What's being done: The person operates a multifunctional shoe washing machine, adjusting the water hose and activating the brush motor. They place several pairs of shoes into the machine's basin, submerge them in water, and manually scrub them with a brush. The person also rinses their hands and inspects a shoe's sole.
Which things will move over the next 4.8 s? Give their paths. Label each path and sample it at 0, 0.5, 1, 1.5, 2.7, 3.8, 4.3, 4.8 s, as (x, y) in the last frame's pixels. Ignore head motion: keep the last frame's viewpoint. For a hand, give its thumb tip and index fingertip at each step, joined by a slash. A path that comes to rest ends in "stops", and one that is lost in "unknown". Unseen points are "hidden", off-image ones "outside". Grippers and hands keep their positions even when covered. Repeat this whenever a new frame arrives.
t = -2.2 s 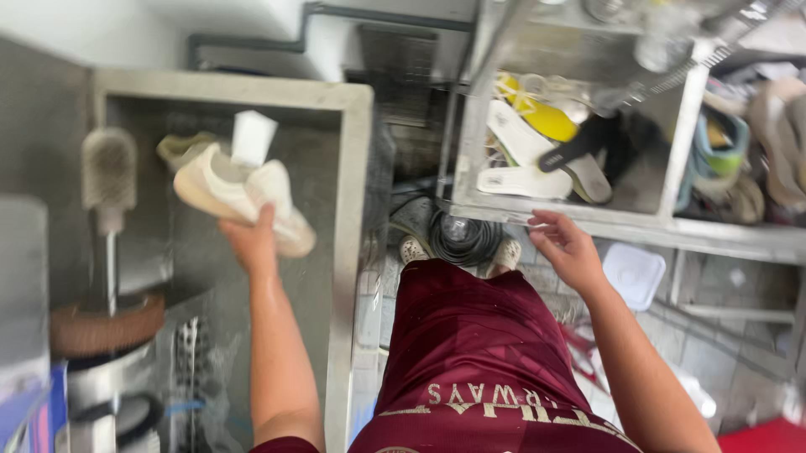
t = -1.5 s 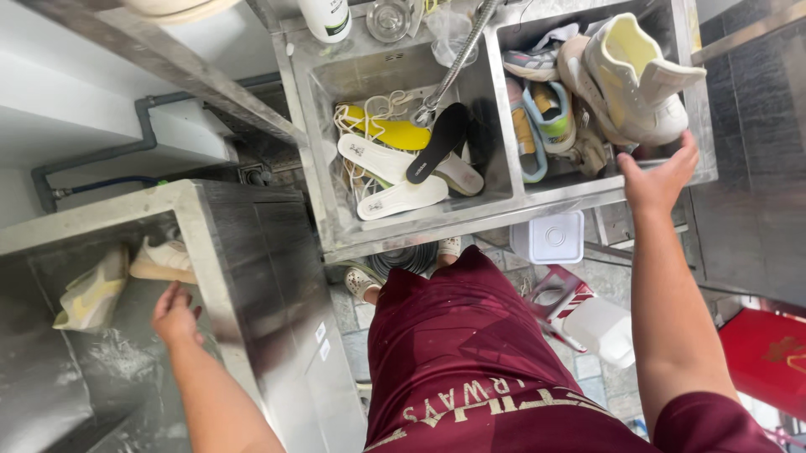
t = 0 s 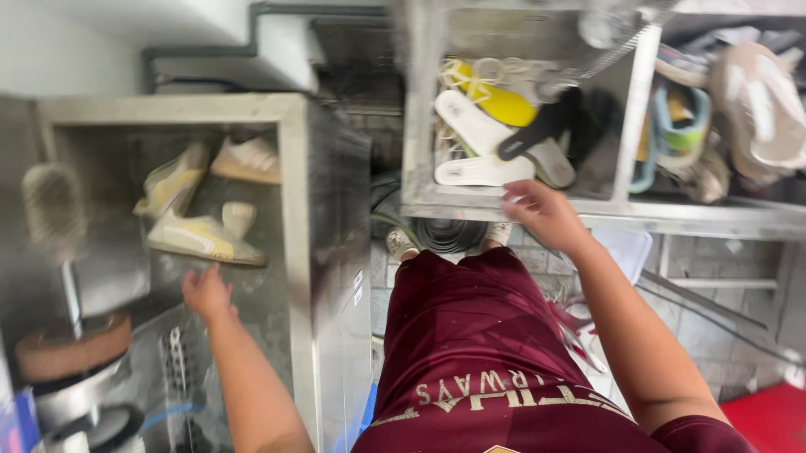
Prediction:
cream and yellow sneaker: (205, 239) (303, 386) stops
beige and white sneaker: (758, 107) (767, 102) outside (366, 221) (227, 274) stops
pastel blue and pink sneaker: (681, 123) (681, 123) (681, 123) (681, 123) (689, 113) (302, 235) (240, 237) (271, 259)
beige sneaker with red heel: (708, 176) (708, 176) (708, 176) (708, 176) (708, 176) (708, 176) (708, 176) (718, 154)
left hand: (214, 266)/(193, 269) (317, 227)/(311, 220) (498, 236)/(496, 220) (398, 234)/(403, 227) (369, 245)/(360, 237) (298, 251)/(313, 229) (264, 259)/(261, 254) (408, 220)/(404, 210)
right hand: (508, 211)/(509, 191) (734, 174)/(781, 150) outside (532, 247)/(521, 194) (668, 126)/(719, 117) (598, 200)/(574, 186) (682, 179)/(750, 156) (736, 167)/(758, 173)

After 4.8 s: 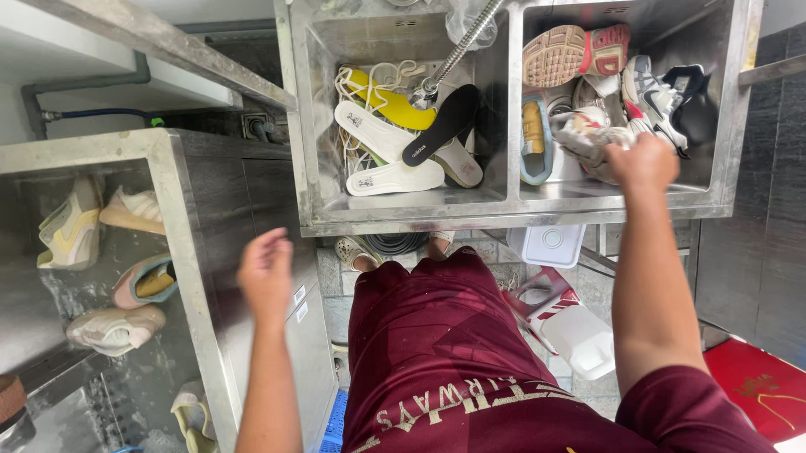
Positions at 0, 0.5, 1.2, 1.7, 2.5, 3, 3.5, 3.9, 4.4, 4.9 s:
beige sneaker with red heel: (594, 138) (362, 222) (37, 264) (127, 351) stops
pastel blue and pink sneaker: (535, 138) (535, 138) (542, 125) (544, 213) (113, 253) (91, 269) stops
white, grey and black sneaker: (661, 101) (661, 101) (661, 101) (661, 101) (658, 100) (640, 112) (385, 240) (87, 278) (168, 312) (168, 312)
beige sneaker with red heel: (610, 133) (610, 133) (610, 133) (610, 133) (610, 133) (610, 133) (610, 133) (610, 133) (602, 124) (416, 225)
left hand: (284, 243)/(281, 232) (348, 253)/(355, 212) (187, 305)/(193, 295) (436, 266)/(450, 267) (120, 286)/(125, 284) (300, 239)/(296, 231) (409, 256)/(409, 234) (76, 301)/(115, 277) (308, 237)/(312, 227) (402, 225)/(435, 215)
right hand: (614, 149)/(634, 153) (483, 266)/(459, 232) (517, 175)/(538, 156) (556, 249)/(563, 233) (613, 150)/(660, 124) (621, 145)/(644, 152) (537, 240)/(513, 209) (551, 172)/(563, 165) (575, 163)/(593, 157) (512, 277)/(495, 243)

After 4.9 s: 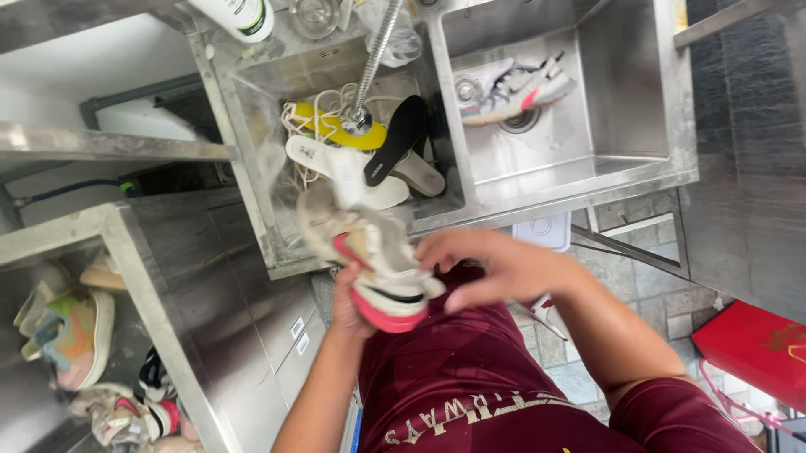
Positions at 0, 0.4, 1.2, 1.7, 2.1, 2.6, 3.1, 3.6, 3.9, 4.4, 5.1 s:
beige and white sneaker: (107, 452) (107, 452) (107, 452) (107, 452) (107, 452) outside outside outside outside outside outside
pastel blue and pink sneaker: (153, 366) (153, 366) (153, 366) (153, 366) (153, 366) (153, 366) outside outside stops
beige sneaker with red heel: (123, 413) (123, 413) (123, 413) (123, 413) (123, 413) (123, 413) (123, 413) (142, 423) (166, 411) (170, 390) (170, 390)
pastel blue and pink sneaker: (76, 337) (76, 337) (76, 337) (76, 337) (76, 337) (76, 337) (96, 325) (132, 306) (112, 306) (73, 352) (73, 352)
white, grey and black sneaker: (154, 375) (154, 375) (154, 375) (154, 375) (154, 375) (154, 375) (154, 375) (154, 375) (154, 375) (156, 442) outside
beige sneaker with red heel: (368, 258) (101, 369) (126, 345) (126, 345) (126, 345) (126, 345) (126, 345) (126, 345) (126, 345) (117, 367) (111, 378)
grey sneaker with tan and red sole: (516, 94) (512, 86) (495, 149) outside outside outside outside outside outside outside outside
left hand: (352, 261)/(390, 242) (94, 392)/(95, 350) (202, 450)/(205, 452) outside outside outside (206, 437)/(206, 435) (154, 418)/(141, 433) (167, 401)/(189, 395) (164, 407)/(130, 419) (202, 433)/(196, 436)
right hand: (454, 306)/(433, 272) (488, 145)/(479, 107) (533, 156)/(550, 132) outside/(173, 394) (42, 452)/outside (95, 372)/(66, 365) (70, 323)/(86, 301) (134, 302)/(157, 292) (108, 293)/(120, 270) (141, 366)/(103, 372) (176, 404)/(130, 406)

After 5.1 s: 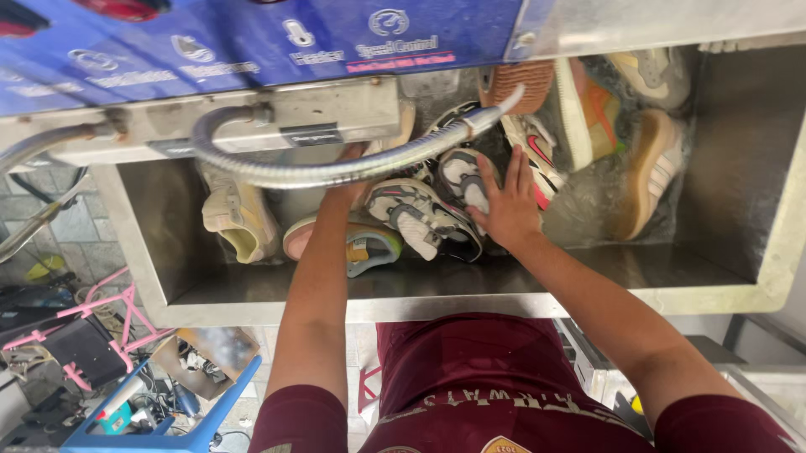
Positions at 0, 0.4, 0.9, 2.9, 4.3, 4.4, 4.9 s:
cream and yellow sneaker: (238, 214) (225, 209) (243, 212) (295, 144) (316, 182) (307, 187) (290, 181)
beige and white sneaker: (384, 145) (362, 160) stops
pastel blue and pink sneaker: (346, 244) (346, 244) (346, 244) (346, 244) (386, 242) (379, 244) (376, 233)
white, grey and black sneaker: (423, 219) (423, 219) (416, 223) (467, 199) (467, 199) (467, 199) (457, 178)
beige sneaker with red heel: (534, 154) (537, 132) (546, 137) stops
grey sneaker with tan and red sole: (474, 182) (505, 189) (533, 205) stops
left hand: (379, 162)/(367, 139) (288, 188)/(245, 166) (256, 225)/(223, 205) unknown
right hand: (468, 210)/(483, 154) (503, 190)/(526, 145) (455, 215)/(443, 188) (282, 183)/(302, 162) (402, 218)/(428, 210) (402, 212)/(422, 206) (456, 206)/(470, 169)

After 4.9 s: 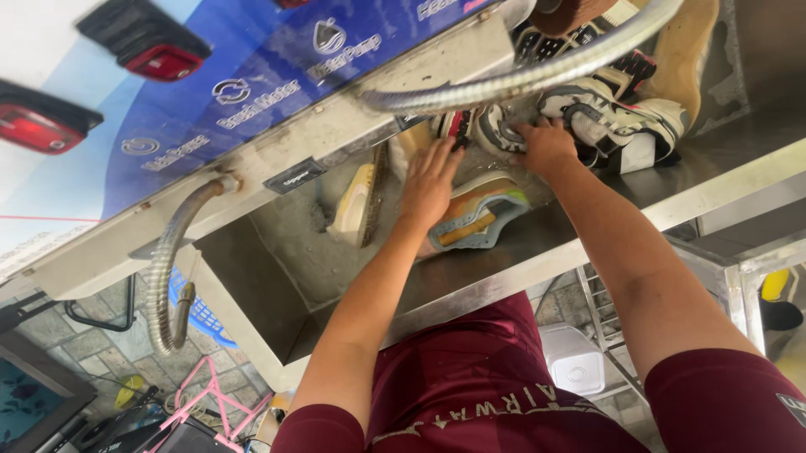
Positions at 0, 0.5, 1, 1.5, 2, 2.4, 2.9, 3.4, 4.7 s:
beige sneaker with red heel: (456, 126) (456, 126) (456, 126) (456, 126) (456, 126) (456, 126) (456, 126) (456, 126) (486, 50)
white, grey and black sneaker: (510, 132) (535, 148) (542, 150) (501, 153) (502, 148) (497, 148) (497, 151) (510, 155) (499, 155)
beige sneaker with red heel: (586, 53) (586, 53) (586, 53) (586, 53) (586, 53) (586, 53) (586, 53) (580, 33) (581, 59)
grey sneaker with tan and red sole: (613, 120) (613, 120) (599, 117) (565, 111) (570, 111) (563, 112) (568, 111) (595, 107) (595, 107)
left hand: (444, 174)/(456, 145) (481, 165)/(489, 143) (535, 150)/(516, 119) (489, 155)/(510, 120) (488, 162)/(515, 107) (481, 159)/(512, 113) (487, 160)/(506, 122) (494, 140)/(504, 106) (487, 128)/(473, 78)
right hand: (515, 162)/(515, 121) (503, 154)/(505, 125) (594, 154)/(608, 94) (544, 121)/(575, 93) (544, 118)/(566, 107) (547, 118)/(566, 112) (548, 120)/(564, 117) (569, 88)/(600, 52) (571, 106)/(587, 55)

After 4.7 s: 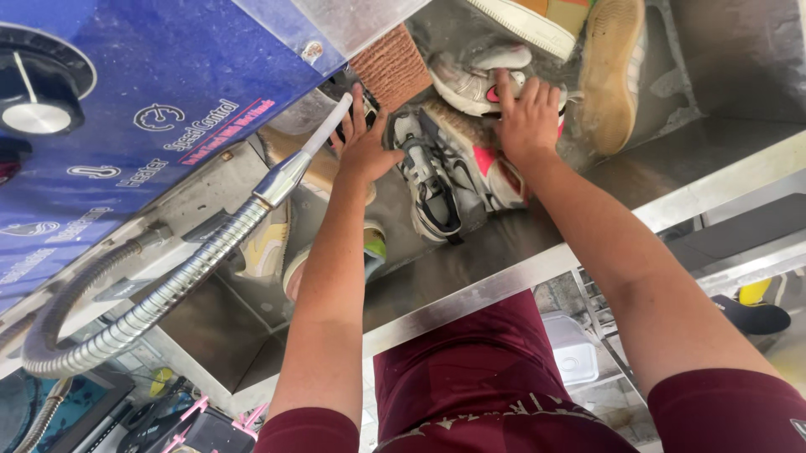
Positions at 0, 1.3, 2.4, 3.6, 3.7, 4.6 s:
beige and white sneaker: (309, 164) (339, 175) (353, 179) stops
pastel blue and pink sneaker: (346, 255) (346, 255) (318, 281) (306, 278) (310, 277) (311, 264)
beige sneaker with red heel: (350, 107) (355, 126) (355, 126) (355, 126) (355, 126) hidden
white, grey and black sneaker: (426, 174) (426, 174) (426, 174) (408, 193) (408, 195) hidden
beige sneaker with red heel: (491, 82) (542, 106) (550, 119) stops
left hand: (404, 158)/(387, 105) (355, 154)/(324, 127) (355, 233)/(351, 220) (354, 271)/(331, 233) (356, 291)/(332, 236) (326, 248)/(329, 256)
right hand: (495, 126)/(505, 72) (494, 124)/(517, 101) (440, 180)/(437, 145) (379, 192)/(397, 178) (381, 191)/(401, 164) (360, 214)/(395, 199)

